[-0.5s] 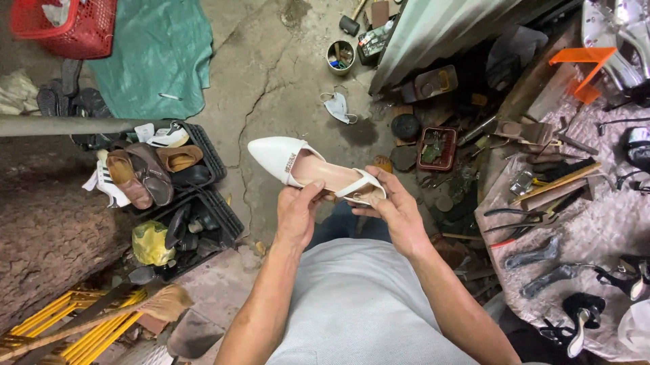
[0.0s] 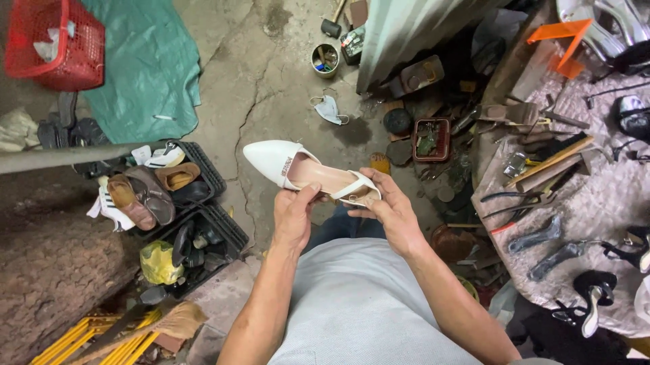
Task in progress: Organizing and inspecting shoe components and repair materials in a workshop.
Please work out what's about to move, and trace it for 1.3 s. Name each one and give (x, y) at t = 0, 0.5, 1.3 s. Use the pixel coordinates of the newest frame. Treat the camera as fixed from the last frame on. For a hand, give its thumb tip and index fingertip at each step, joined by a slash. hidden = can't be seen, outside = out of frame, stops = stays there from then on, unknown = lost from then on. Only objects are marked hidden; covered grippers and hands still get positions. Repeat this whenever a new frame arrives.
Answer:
white pointed-toe shoe: (309, 173) (337, 168) (575, 111)
left hand: (320, 183)/(319, 183) (348, 184)/(342, 171) (270, 247)/(268, 244)
right hand: (369, 200)/(364, 171) (394, 207)/(392, 178) (590, 182)/(600, 151)

